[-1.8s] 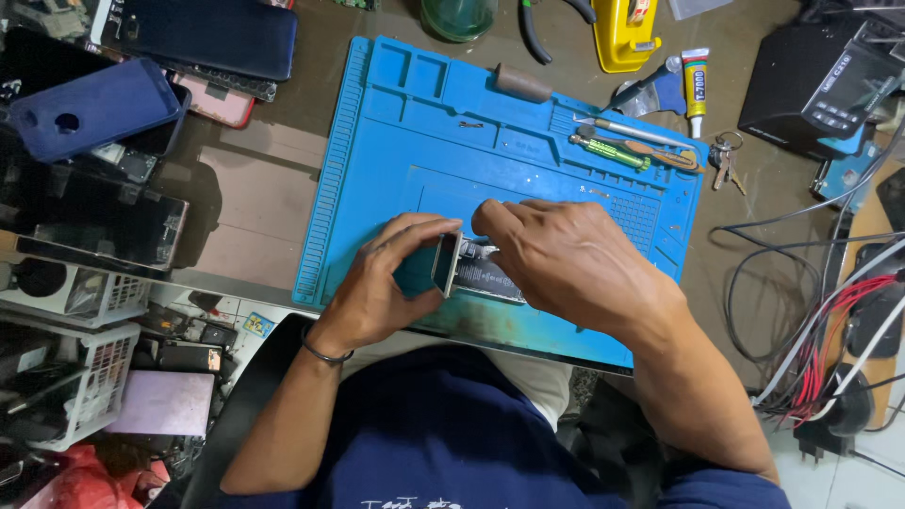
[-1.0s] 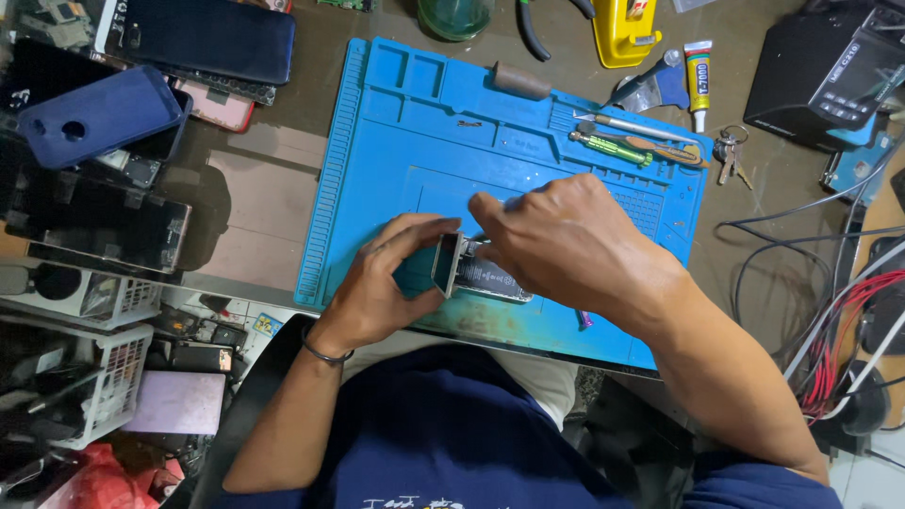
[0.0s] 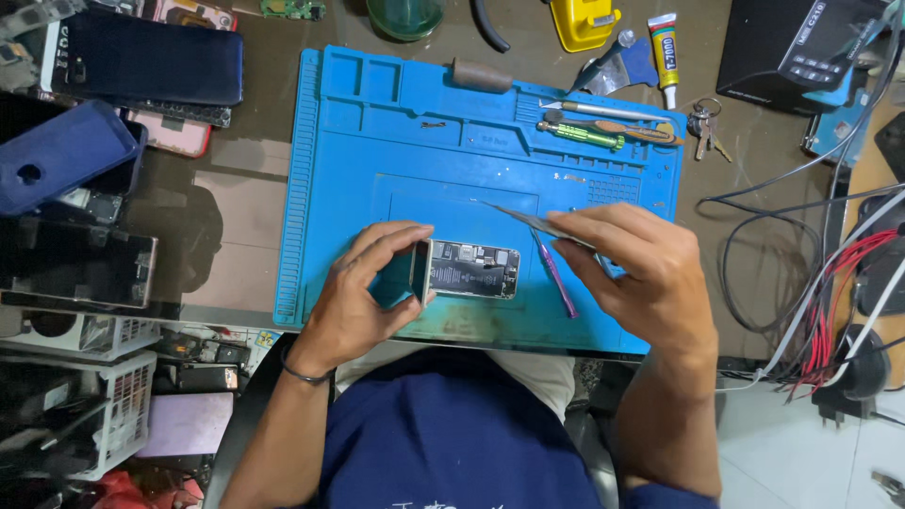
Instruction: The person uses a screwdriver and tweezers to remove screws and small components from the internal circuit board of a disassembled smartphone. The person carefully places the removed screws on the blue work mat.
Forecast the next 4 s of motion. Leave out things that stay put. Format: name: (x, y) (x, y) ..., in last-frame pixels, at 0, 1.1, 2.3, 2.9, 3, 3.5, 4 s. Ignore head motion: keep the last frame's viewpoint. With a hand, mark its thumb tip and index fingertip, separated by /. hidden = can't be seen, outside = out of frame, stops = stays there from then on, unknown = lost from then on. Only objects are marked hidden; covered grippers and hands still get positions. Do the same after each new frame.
metal tweezers: (544, 226) (601, 258) stops
right hand: (556, 241)/(549, 225) (516, 287)/(497, 268) (499, 291)/(487, 262) (497, 289)/(485, 266) (494, 288)/(484, 266) (496, 295)/(486, 261) (495, 287)/(506, 249)

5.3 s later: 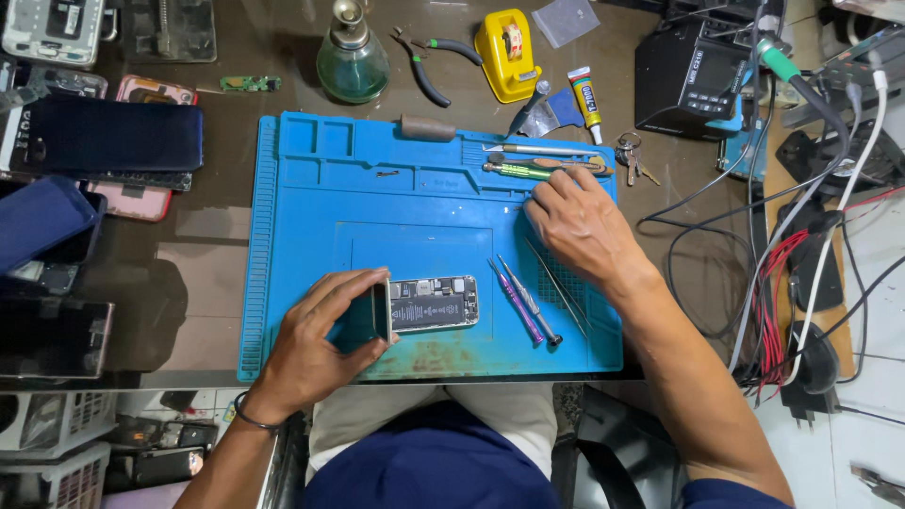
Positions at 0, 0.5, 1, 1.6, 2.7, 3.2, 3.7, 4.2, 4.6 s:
right hand: (532, 202)/(543, 213) (550, 221)/(546, 217) (543, 227)/(545, 230) (559, 214)/(544, 212) (622, 191)/(617, 184) (592, 204)/(594, 198) (668, 192)/(672, 194) (641, 188)/(640, 189) (581, 205)/(576, 195)

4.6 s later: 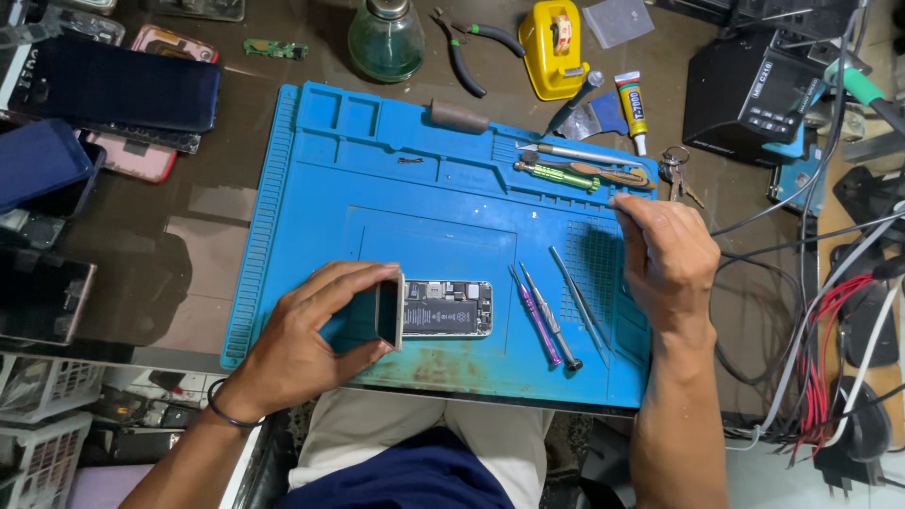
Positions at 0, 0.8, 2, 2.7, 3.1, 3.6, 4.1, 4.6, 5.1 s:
opened smartphone with hinged screen: (437, 308) (436, 310) (419, 312) (428, 309) (427, 309) (422, 312) stops
purple screwdriver: (537, 321) (537, 321) (537, 321) (537, 321) (537, 321) (523, 300) (462, 300) stops
tiny metal bracket: hidden (606, 212) (486, 310) hidden hidden hidden (479, 302) (496, 306) (480, 307)
right hand: (621, 212)/(618, 200) (606, 219)/(610, 199) (493, 316)/(484, 316) (581, 326)/(568, 311) (545, 326)/(552, 332) (548, 328)/(547, 306) (487, 310)/(490, 295) (509, 307)/(513, 299) (501, 319)/(492, 306)

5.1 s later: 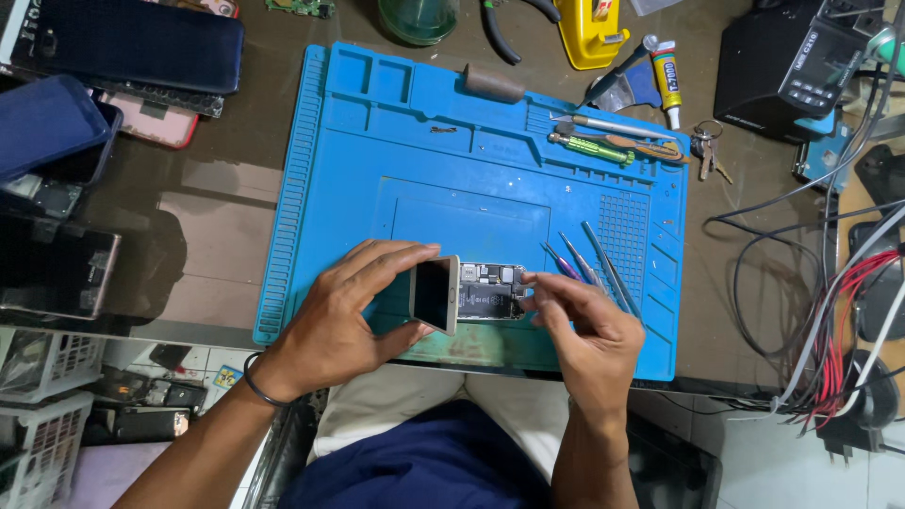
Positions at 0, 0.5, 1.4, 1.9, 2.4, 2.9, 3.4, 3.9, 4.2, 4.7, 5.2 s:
tiny metal bracket: (523, 281) (514, 283) (517, 285) (504, 273) (492, 272) hidden hidden hidden hidden hidden hidden
right hand: (544, 294)/(536, 280) (524, 290)/(524, 282) (526, 298)/(531, 283) (535, 274)/(518, 272) (507, 276)/(495, 272) (498, 281)/(494, 280) (494, 283)/(493, 276) (500, 282)/(494, 278) (512, 297)/(496, 283) (537, 314)/(506, 287) (520, 315)/(495, 279)

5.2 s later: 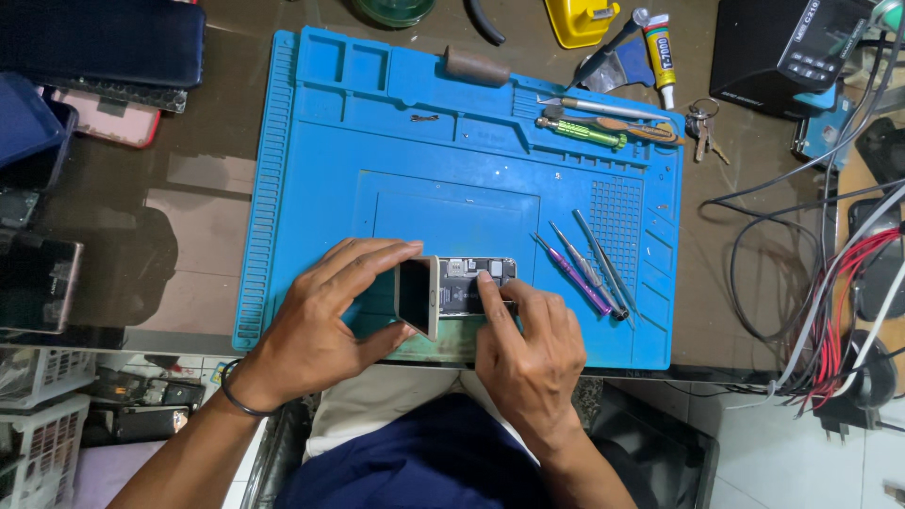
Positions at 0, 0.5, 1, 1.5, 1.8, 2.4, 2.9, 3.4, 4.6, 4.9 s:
silver screwdriver with black cap: (590, 273) (590, 273) (590, 273) (590, 273) (590, 273) (590, 273) (590, 273) (583, 262) (638, 188) (619, 162)
right hand: (510, 312)/(482, 276) (490, 299)/(479, 270) (498, 315)/(478, 273) (502, 315)/(479, 272) (504, 315)/(479, 272) (503, 314)/(485, 274) (603, 292)/(604, 294) (599, 279)/(602, 278) (622, 197)/(636, 177) (619, 161)/(649, 152)

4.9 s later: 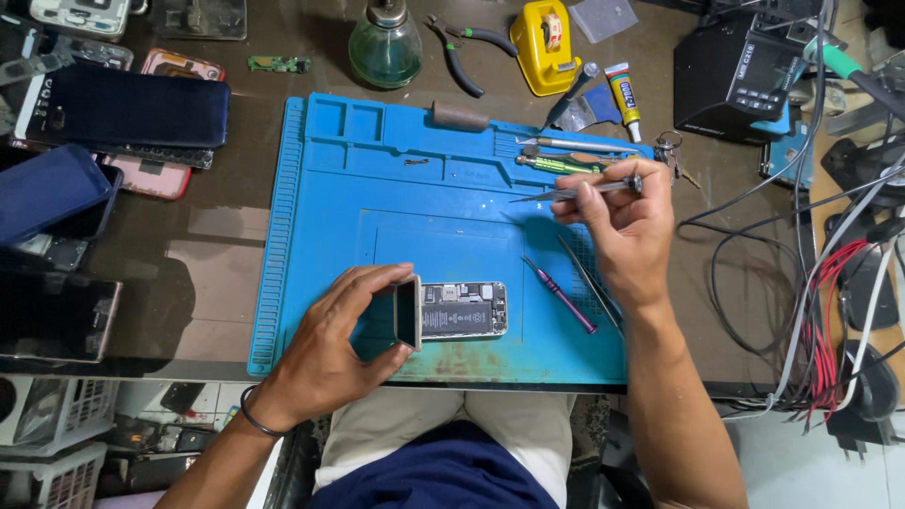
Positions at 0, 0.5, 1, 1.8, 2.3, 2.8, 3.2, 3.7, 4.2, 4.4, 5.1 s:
silver screwdriver with black cap: (583, 191) (557, 203) (562, 236) (515, 319) (503, 314) (501, 316) (500, 317) (497, 320) (499, 321) (499, 321) (506, 325)
left hand: (412, 342)/(410, 270) (433, 343)/(423, 258) (439, 329)/(422, 268) (450, 321)/(442, 255) (448, 322)/(440, 255) (449, 323)/(439, 257) (446, 323)/(440, 255) (445, 324)/(446, 260) stops
right hand: (583, 190)/(608, 181) (544, 207)/(573, 193) (545, 242)/(582, 215) (518, 340)/(546, 351) (500, 339)/(526, 352) (499, 338)/(522, 352) (501, 340)/(527, 351) (500, 339)/(522, 349) (501, 342)/(524, 347) (502, 341)/(525, 349) (507, 342)/(535, 343)

